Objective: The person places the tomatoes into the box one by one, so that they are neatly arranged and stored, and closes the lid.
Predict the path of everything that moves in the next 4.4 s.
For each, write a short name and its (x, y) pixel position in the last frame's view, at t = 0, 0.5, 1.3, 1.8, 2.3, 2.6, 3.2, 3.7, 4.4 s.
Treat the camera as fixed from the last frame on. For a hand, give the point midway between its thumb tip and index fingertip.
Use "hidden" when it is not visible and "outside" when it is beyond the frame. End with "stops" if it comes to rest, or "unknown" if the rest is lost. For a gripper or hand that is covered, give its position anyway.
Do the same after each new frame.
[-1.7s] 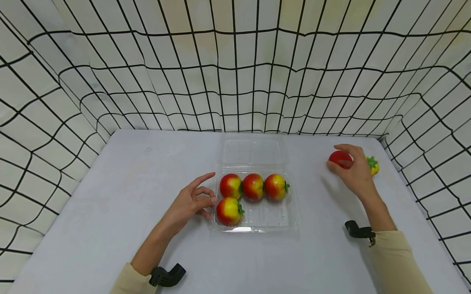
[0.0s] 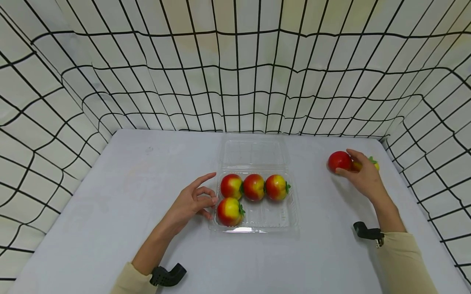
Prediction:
red and yellow tomato: (340, 163) (332, 165) (329, 167) (326, 166) (325, 165) (324, 165) (322, 163) (321, 163) (316, 166)
right hand: (332, 160) (325, 163) (320, 166) (318, 166) (316, 164) (314, 162) (311, 161) (307, 161) (301, 164)

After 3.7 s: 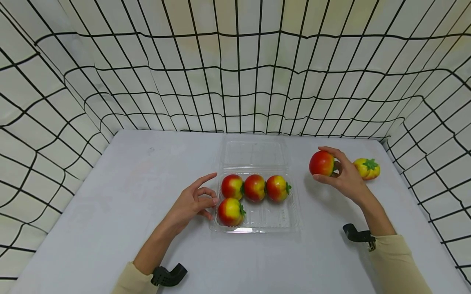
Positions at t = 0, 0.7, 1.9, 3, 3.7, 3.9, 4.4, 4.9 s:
red and yellow tomato: (322, 164) (317, 166) (304, 166) (294, 172) (287, 177) (284, 180) (277, 188) (273, 192)
right hand: (307, 161) (302, 165) (296, 162) (286, 170) (279, 175) (276, 178) (268, 187) (264, 189)

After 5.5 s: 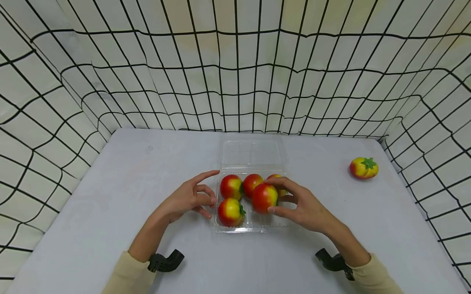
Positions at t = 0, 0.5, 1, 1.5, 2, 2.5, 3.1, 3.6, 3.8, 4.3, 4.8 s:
red and yellow tomato: (264, 198) (260, 205) (257, 207) (254, 210) stops
right hand: (257, 196) (252, 202) (249, 205) (246, 207) (245, 209) (248, 209) (253, 204) (268, 190) (277, 182) (295, 169) (306, 165)

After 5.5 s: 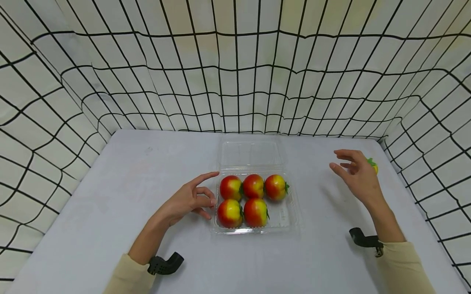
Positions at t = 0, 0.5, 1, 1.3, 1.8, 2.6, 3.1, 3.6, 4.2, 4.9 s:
red and yellow tomato: (372, 167) (372, 167) (372, 167) (372, 167) (372, 167) (364, 168) (366, 166) (368, 168) (358, 166) (334, 169)
right hand: (322, 159) (337, 153) (346, 154) (349, 155) (351, 156) (348, 164) (353, 165) (356, 163) (344, 162) (324, 166)

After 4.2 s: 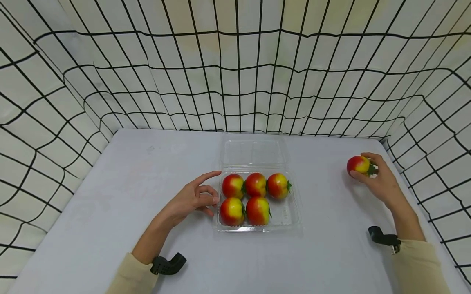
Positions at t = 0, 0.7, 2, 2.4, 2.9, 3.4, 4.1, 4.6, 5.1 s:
red and yellow tomato: (360, 167) (336, 169) (314, 177) (307, 184) (301, 190) (292, 200) (285, 207) (282, 209) (282, 210)
right hand: (346, 162) (325, 166) (307, 174) (300, 180) (292, 187) (285, 195) (277, 202) (274, 207) (273, 205)

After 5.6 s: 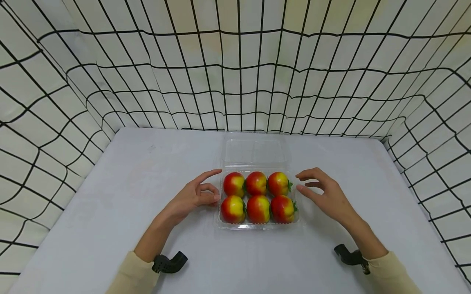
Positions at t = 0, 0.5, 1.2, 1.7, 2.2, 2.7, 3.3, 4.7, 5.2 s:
clear plastic clamshell box: (257, 182) (257, 182) (257, 182) (257, 181) (256, 179) (257, 174) (258, 172) (260, 175) (260, 177)
left hand: (212, 184) (212, 180) (210, 164) (211, 162) (211, 162) (211, 160) (212, 153) (211, 132) (212, 138)
right hand: (287, 183) (289, 171) (285, 164) (282, 164) (282, 162) (286, 156) (291, 149) (300, 147) (298, 139)

